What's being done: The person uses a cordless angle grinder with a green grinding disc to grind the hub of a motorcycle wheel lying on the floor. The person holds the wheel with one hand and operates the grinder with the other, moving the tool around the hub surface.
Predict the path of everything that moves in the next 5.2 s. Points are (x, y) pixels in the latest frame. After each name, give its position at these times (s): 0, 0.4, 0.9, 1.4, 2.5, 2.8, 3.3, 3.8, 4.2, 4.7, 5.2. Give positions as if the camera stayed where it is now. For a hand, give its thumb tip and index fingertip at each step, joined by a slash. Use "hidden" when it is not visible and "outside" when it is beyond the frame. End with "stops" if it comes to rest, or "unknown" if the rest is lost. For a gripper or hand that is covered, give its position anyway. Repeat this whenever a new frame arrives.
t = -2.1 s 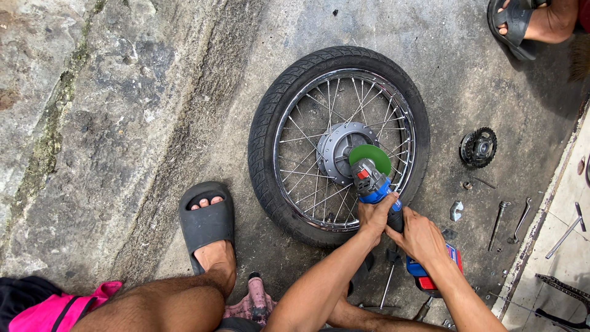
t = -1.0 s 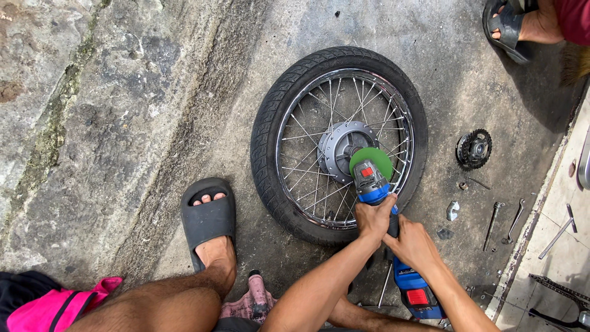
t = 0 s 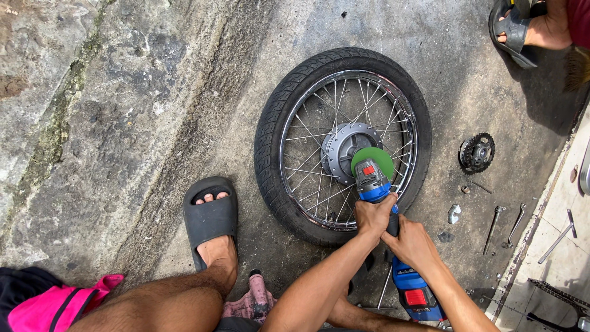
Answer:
blue cordless angle grinder with green disc: (390, 220) (391, 220) (389, 222) (390, 221) (388, 214) (383, 210) (385, 209) (389, 216) stops
left hand: (397, 196)/(385, 203) (397, 193)/(384, 199) (395, 197)/(382, 203) (397, 195)/(384, 202) (393, 189)/(387, 204) (387, 186)/(380, 203) (392, 186)/(383, 199) stops
right hand: (383, 232)/(396, 233) (384, 228)/(397, 230) (383, 232)/(395, 234) (384, 230)/(396, 232) (378, 225)/(395, 227) (374, 223)/(385, 221) (377, 225)/(386, 218) (381, 229)/(392, 225) (379, 227)/(395, 225) stops

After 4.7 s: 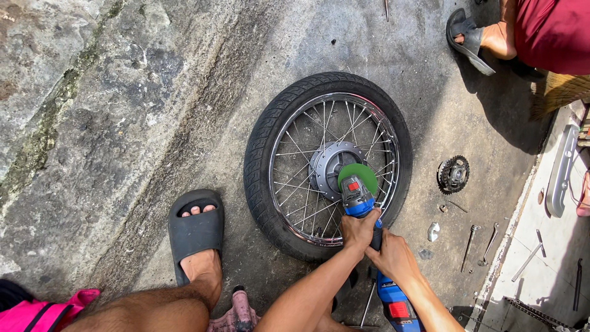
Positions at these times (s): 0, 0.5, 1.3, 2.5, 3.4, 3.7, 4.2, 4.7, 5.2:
blue cordless angle grinder with green disc: (374, 235) (374, 233) (372, 230) (380, 220) (368, 239) (369, 239) (369, 235) (367, 231) (367, 226)
left hand: (378, 210)/(371, 224) (378, 208)/(371, 221) (380, 206)/(367, 212) (392, 196)/(376, 199) (377, 219)/(365, 217) (379, 220)/(366, 217) (379, 216)/(366, 214) (379, 212)/(365, 209) (376, 204)/(363, 204)
right hand: (364, 245)/(379, 244) (363, 243)/(377, 240) (364, 239)/(378, 240) (367, 231)/(382, 232) (363, 253)/(374, 248) (362, 253)/(376, 247) (364, 250)/(375, 244) (361, 243)/(372, 241) (360, 237)/(371, 235)

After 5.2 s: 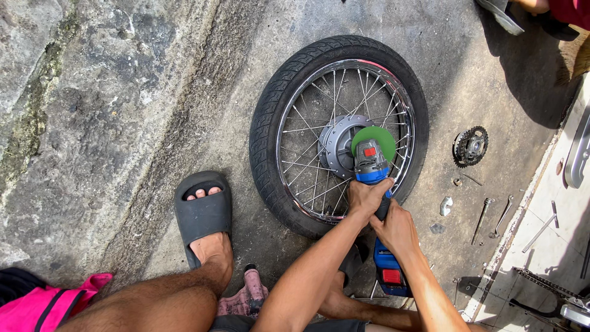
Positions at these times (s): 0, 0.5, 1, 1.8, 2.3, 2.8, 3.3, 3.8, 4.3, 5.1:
blue cordless angle grinder with green disc: (381, 204) (395, 199) (421, 215) (458, 250) (378, 225) (372, 213) (375, 208) stops
left hand: (392, 181)/(376, 181) (394, 178)/(379, 187) (309, 130)/(308, 121) (326, 188)/(310, 175) (385, 225)/(369, 211) (384, 197)/(372, 187) (387, 196)/(376, 186) (389, 196)/(379, 187) (387, 195)/(378, 185) (387, 194)/(375, 181)
right hand: (373, 215)/(385, 213) (382, 209)/(394, 212) (408, 219)/(411, 230) (433, 256)/(436, 264) (369, 236)/(381, 233) (365, 229)/(380, 218) (368, 224)/(383, 211) stops

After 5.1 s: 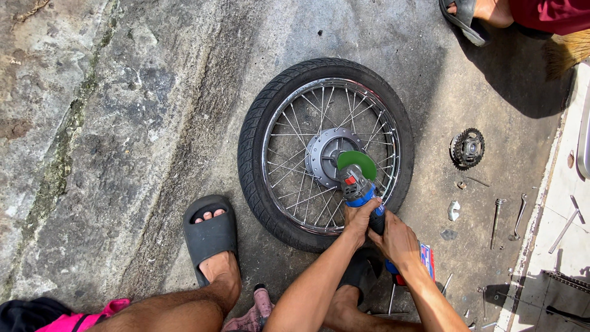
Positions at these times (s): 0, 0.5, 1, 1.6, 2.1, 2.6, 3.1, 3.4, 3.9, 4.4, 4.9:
blue cordless angle grinder with green disc: (375, 216) (374, 215) (372, 210) (379, 218) (371, 216) (371, 214) (368, 211) (368, 208) (375, 200) (371, 219) (370, 216)
left hand: (381, 201)/(370, 191) (381, 199)/(372, 191) (380, 192)/(369, 186) (386, 202)/(376, 198) (376, 194)/(366, 193) (378, 194)/(366, 196) (375, 189)/(363, 193) (375, 185)/(362, 190) (382, 177)/(369, 181) (373, 189)/(367, 207) (372, 186)/(368, 203)
right hand: (368, 232)/(383, 221) (367, 231)/(383, 220) (366, 227)/(380, 216) (374, 236)/(387, 229) (363, 233)/(378, 226) (364, 231)/(379, 226) (361, 226)/(377, 223) (361, 223)/(375, 220) (368, 214)/(382, 213) (362, 231)/(374, 230) (365, 228)/(374, 227)

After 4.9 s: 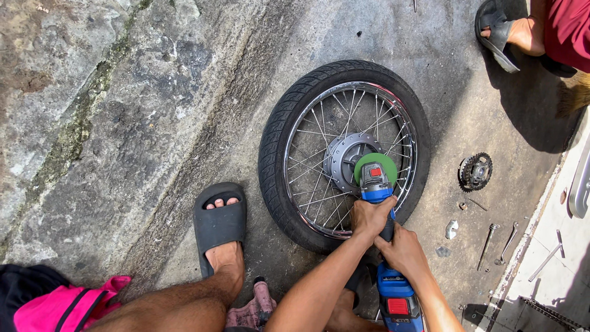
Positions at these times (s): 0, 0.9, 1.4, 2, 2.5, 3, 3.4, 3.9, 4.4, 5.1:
blue cordless angle grinder with green disc: (385, 228) (386, 221) (386, 219) (385, 215) (385, 213) (385, 213) (385, 216) (395, 218) (396, 229) (391, 228)
left hand: (394, 198)/(385, 214) (395, 193)/(385, 206) (397, 189)/(381, 197) (399, 185)/(382, 193) (399, 184)/(382, 191) (398, 183)/(381, 191) (397, 186)/(378, 194) (413, 190)/(391, 196) (404, 198)/(392, 217) (397, 194)/(387, 214)
right hand: (378, 238)/(386, 238) (376, 229)/(388, 232) (377, 226)/(388, 231) (374, 223)/(388, 227) (377, 221)/(388, 227) (377, 222)/(388, 229) (376, 225)/(387, 231) (383, 228)/(393, 232) (384, 236)/(393, 239) (383, 233)/(389, 243)

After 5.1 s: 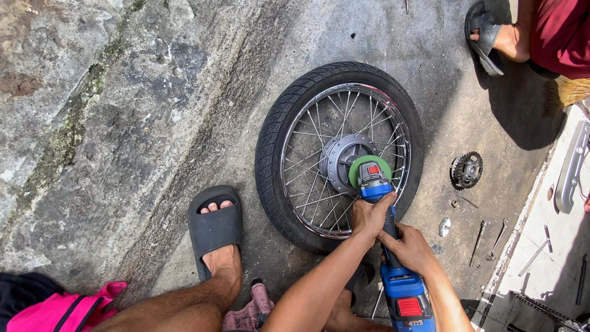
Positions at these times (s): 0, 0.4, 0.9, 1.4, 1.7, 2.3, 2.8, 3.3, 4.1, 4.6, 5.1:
blue cordless angle grinder with green disc: (387, 227) (388, 223) (388, 221) (388, 218) (390, 216) (392, 218) (390, 215) (391, 215) (392, 214) stops
left hand: (393, 193)/(384, 213) (393, 191)/(385, 208) (393, 189)/(384, 205) (396, 187)/(381, 199) (400, 185)/(384, 197) (399, 187)/(387, 211) (398, 185)/(381, 201) (401, 185)/(383, 200) (403, 184)/(384, 201) (401, 182)/(385, 201) (408, 185)/(391, 201)
right hand: (379, 232)/(385, 242) (379, 228)/(386, 240) (379, 226)/(385, 237) (377, 222)/(386, 239) (381, 219)/(388, 237) (382, 225)/(384, 239) (376, 220)/(382, 241) stops

